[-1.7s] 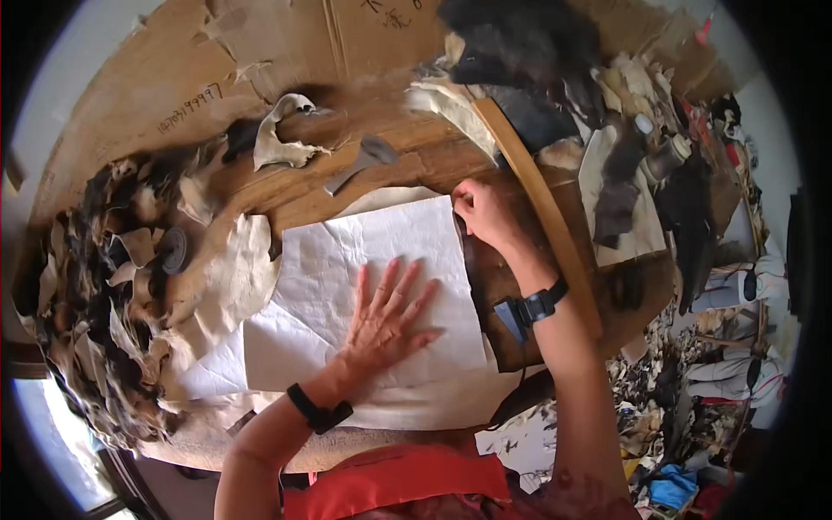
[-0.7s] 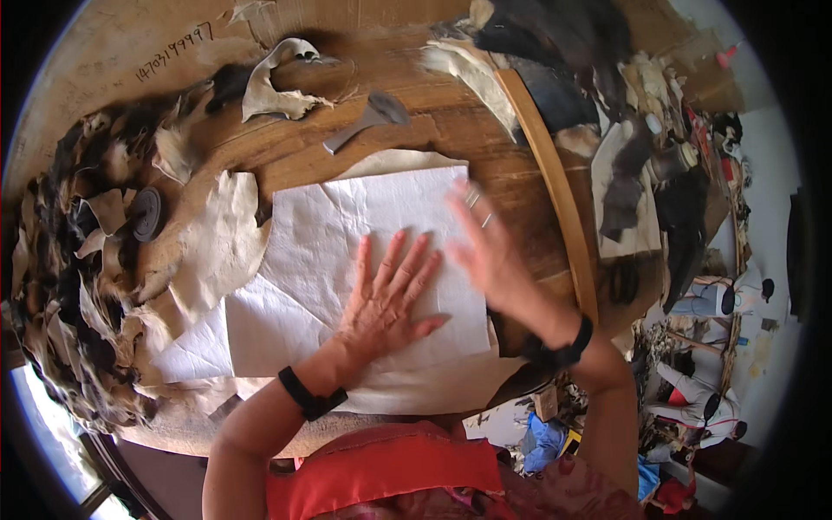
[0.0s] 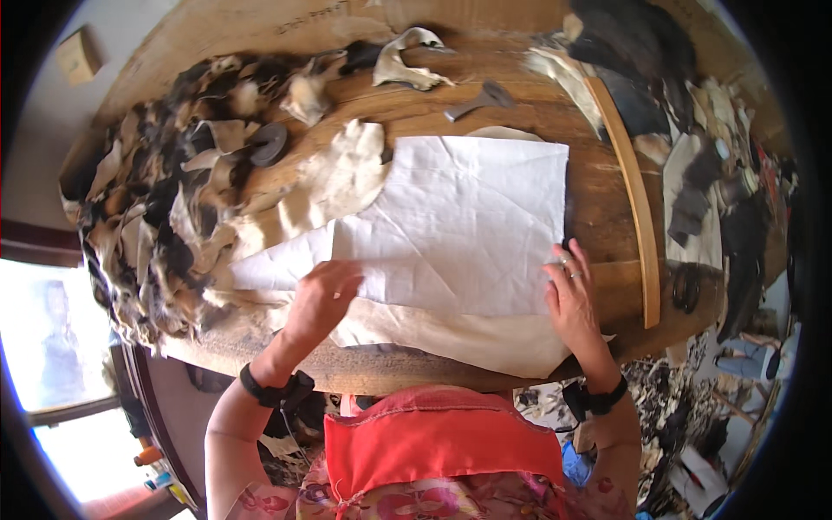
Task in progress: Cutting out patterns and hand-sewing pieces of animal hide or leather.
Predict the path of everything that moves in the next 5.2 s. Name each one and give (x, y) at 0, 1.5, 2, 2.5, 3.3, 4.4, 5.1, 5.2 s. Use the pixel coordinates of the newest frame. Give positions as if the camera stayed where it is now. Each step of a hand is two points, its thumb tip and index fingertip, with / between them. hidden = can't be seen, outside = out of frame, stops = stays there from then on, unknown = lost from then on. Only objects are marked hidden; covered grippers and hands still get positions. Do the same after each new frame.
round slotted iron weight: (268, 144) (274, 144) (286, 155) (454, 212) (478, 235) stops
metal hide-cutting knife: (482, 100) (482, 100) (482, 100) (482, 100) (467, 115) (421, 169) (421, 171) (417, 177)
large cream-backed hide: (455, 338) (455, 338) (455, 338) (455, 338) (455, 338) (376, 327) (358, 327) (358, 327)
left hand: (358, 292)/(360, 271) (284, 171)/(265, 134) (297, 181)/(285, 133) (452, 253)/(460, 182) (346, 194)/(349, 179) (388, 173)/(390, 172) stops
right hand: (546, 289)/(545, 267) (482, 280)/(487, 230) (476, 277)/(481, 230) (509, 251)/(520, 213) (484, 108)/(472, 104) (413, 162)/(409, 171) (419, 162)/(414, 174) (419, 171)/(411, 179)

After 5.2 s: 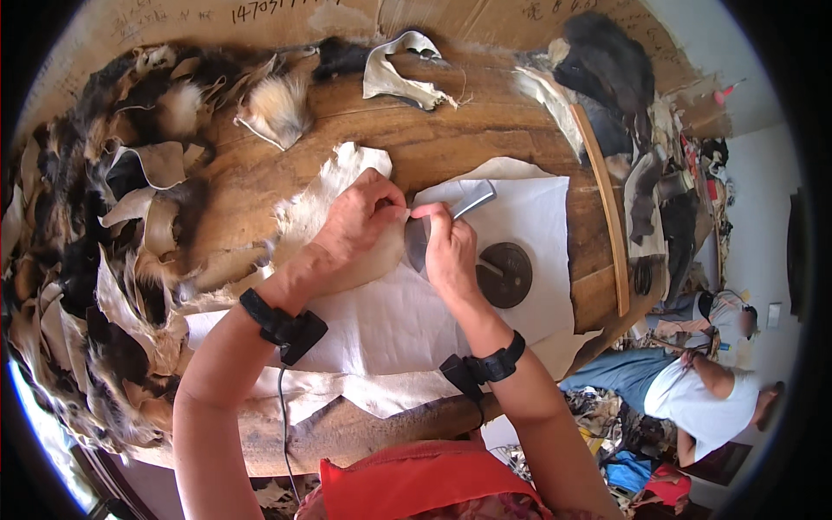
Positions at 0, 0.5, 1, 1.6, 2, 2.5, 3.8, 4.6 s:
white pattern sheet: (413, 312) (413, 312) (413, 312) (497, 262) (517, 240) (507, 265) stops
metal hide-cutting knife: (445, 218) (434, 247) (463, 262) (616, 253) (624, 304) (471, 355) (438, 274) (438, 337)
long wooden ruler: (610, 205) (610, 205) (610, 205) (597, 195) (614, 246) (447, 295) (419, 308) (419, 308)
large cream-backed hide: (397, 390) (385, 389) (528, 366) stops
left hand: (395, 212)/(399, 207) (392, 207)/(394, 203) (375, 211)/(368, 193) (497, 284)/(484, 254) (569, 299)/(566, 254) (408, 294)/(413, 255) (365, 240)/(360, 225) (371, 285)/(369, 276)
right hand: (439, 209)/(418, 214) (423, 235)/(409, 242) (456, 241)/(432, 254) (604, 253)/(619, 257) (607, 309)/(622, 279) (440, 361)/(472, 316) (426, 256)/(404, 261) (415, 322)/(424, 340)

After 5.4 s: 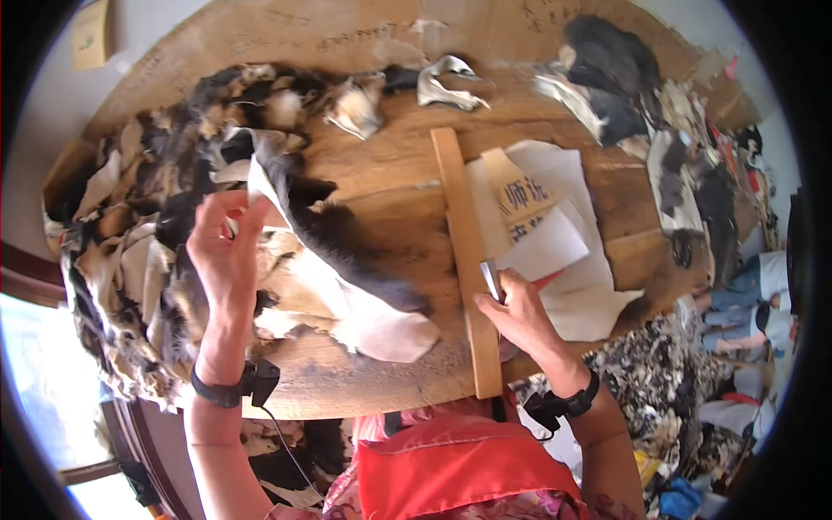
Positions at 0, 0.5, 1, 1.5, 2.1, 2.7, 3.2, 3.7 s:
white pattern sheet: (536, 224) (536, 224) (536, 224) (538, 219) (530, 219) (496, 235) (500, 230) (491, 237)
metal hide-cutting knife: (494, 286) (519, 277) (638, 302) (641, 240) (621, 233) (607, 229) (621, 240) (621, 240)
long wooden ruler: (468, 260) (495, 259) (619, 235) (619, 207) (626, 201) stops
cream hide offcut with dark fur: (331, 273) (255, 173) (532, 47) (556, 89) stops
left hand: (256, 204)/(249, 205) (182, 53)/(185, 56) (600, 21)/outside (509, 251)/(529, 221) (559, 318)/(576, 282) (448, 236)/(434, 215) (444, 261)/(418, 232) (440, 226)/(423, 224)
right hand: (478, 296)/(495, 294) (504, 298)/(516, 271) (622, 315)/(638, 290) (631, 245)/(640, 226) (611, 235)/(614, 217) (597, 244)/(598, 221) (582, 250)/(582, 228) (544, 229)/(534, 205)

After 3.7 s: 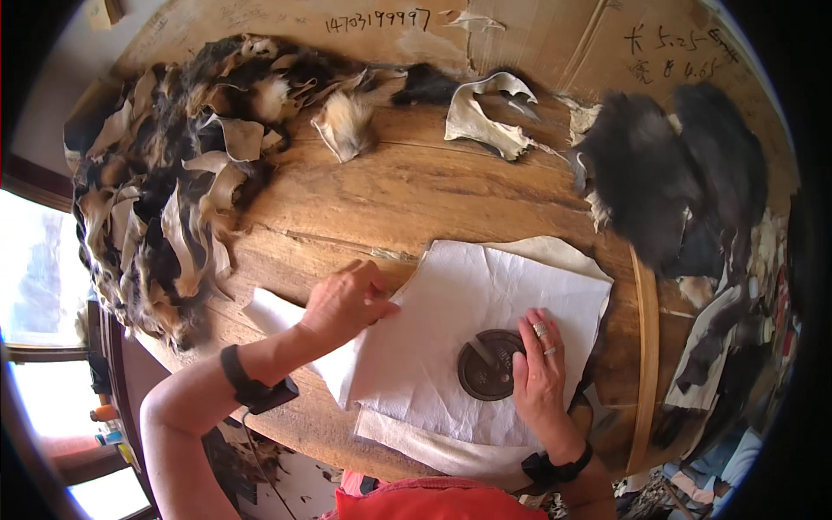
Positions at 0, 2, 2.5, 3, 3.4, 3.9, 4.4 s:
white pattern sheet: (449, 338) (447, 338) (447, 341) (456, 341) (482, 341) (462, 335) (466, 338)
large cream-backed hide: (449, 448) (447, 450) (432, 447) (444, 454) (463, 455) (454, 450) (447, 448)
left hand: (393, 303)/(377, 292) (400, 266)/(411, 244) (416, 247)/(410, 242) (402, 271)/(390, 264) (384, 288)/(369, 281) (369, 283)/(361, 284) (380, 289)/(375, 289)
right hand: (517, 358)/(521, 326) (488, 363)/(515, 320) (420, 342)/(429, 296) (451, 362)/(460, 327) (549, 410)/(559, 402) (548, 401)/(542, 404) (553, 405)/(545, 414)

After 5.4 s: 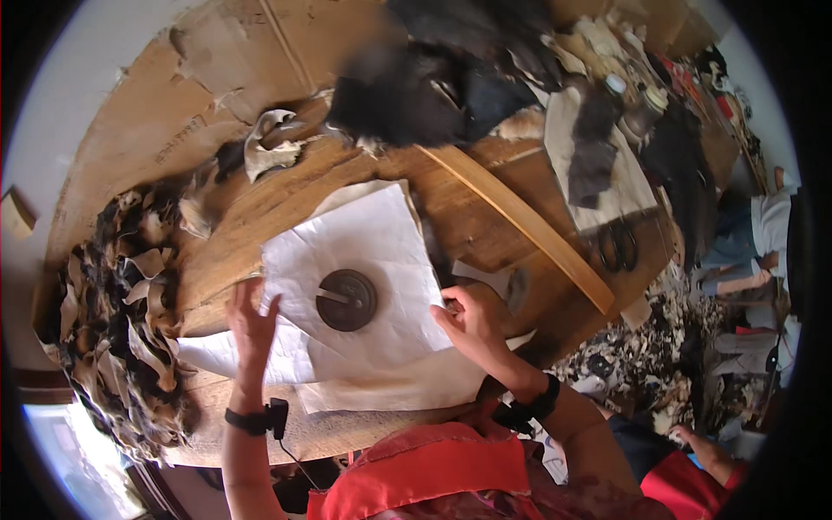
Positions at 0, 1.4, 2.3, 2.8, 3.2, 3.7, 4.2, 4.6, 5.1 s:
metal hide-cutting knife: (494, 279) (494, 279) (463, 273) (436, 264) (396, 319) (421, 330) (428, 348) (459, 362) (468, 250)
large cream-backed hide: (394, 386) (423, 382) (423, 382) (423, 382) (423, 382) (433, 381) (438, 386) (369, 398) (379, 390)
left hand: (278, 298)/(263, 283) (371, 254)/(354, 211) (422, 312)/(411, 272) (393, 314)/(373, 271) (439, 318)/(432, 299) (445, 322)/(437, 318) (454, 341)/(447, 334) (473, 341)/(469, 324) (486, 373)/(473, 350)
right hand: (433, 309)/(441, 299) (488, 287)/(492, 256) (462, 285)/(471, 271) (438, 279)/(443, 260) (419, 312)/(411, 293) (459, 311)/(459, 308) (467, 335)/(467, 334) (476, 367)/(457, 334) (471, 209)/(452, 242)

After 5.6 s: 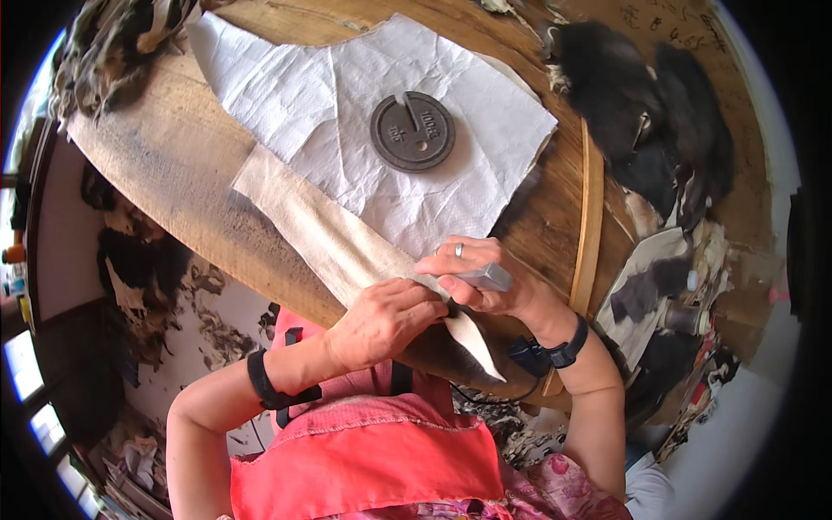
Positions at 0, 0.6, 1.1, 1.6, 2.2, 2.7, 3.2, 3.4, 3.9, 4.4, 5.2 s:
white pattern sheet: (383, 136) (383, 136) (383, 136) (409, 139) (400, 142) (437, 98) (434, 70) stops
round slotted iron weight: (412, 131) (412, 131) (412, 131) (412, 131) (425, 152) (468, 101) (470, 114) stops
metal hide-cutting knife: (476, 279) (463, 265) (540, 251) (477, 289) (535, 228) (612, 88) (438, 21) (439, 21) (435, 17) (435, 8) (385, 82)
large cream-backed hide: (331, 240) (327, 235) (361, 267) (349, 255) (413, 273) (557, 142) (557, 127) (559, 123) (557, 117) (554, 103) outside
left hand: (426, 329)/(443, 308) (408, 312)/(418, 299) (304, 153)/(308, 137) (470, 71)/(487, 56) (444, 68)/(451, 59) (360, 51)/(352, 57) (395, 10)/(390, 14) (388, 14)/(388, 17) (387, 8)/(387, 14) (392, 9)/(390, 13) outside
right hand: (441, 278)/(434, 272) (430, 274)/(430, 269) (514, 262)/(524, 267) (450, 282)/(468, 291) (511, 237)/(532, 228) (604, 46)/(596, 55) (435, 5)/(418, 14) (434, 5)/(418, 12) (433, 3)/(414, 10) outside/(409, 10) (373, 64)/(387, 51)

